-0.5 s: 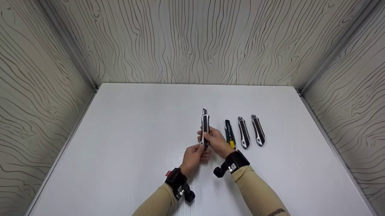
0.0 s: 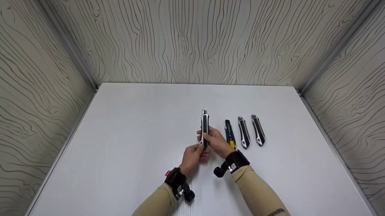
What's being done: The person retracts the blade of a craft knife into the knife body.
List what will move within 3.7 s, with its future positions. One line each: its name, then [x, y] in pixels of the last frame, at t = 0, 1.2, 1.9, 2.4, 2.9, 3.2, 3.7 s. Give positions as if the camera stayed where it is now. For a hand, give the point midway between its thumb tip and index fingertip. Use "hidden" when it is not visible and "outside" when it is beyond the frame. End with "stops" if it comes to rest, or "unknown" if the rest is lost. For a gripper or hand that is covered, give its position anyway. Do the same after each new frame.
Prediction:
silver and black craft knife: [205, 128] [204, 128] [204, 131] [209, 132] [214, 134] [213, 136] [214, 137]
left hand: [210, 151] [210, 152] [210, 154] [214, 155] [217, 157] [213, 155] [209, 152]
right hand: [206, 137] [206, 139] [207, 140] [212, 142] [218, 142] stops

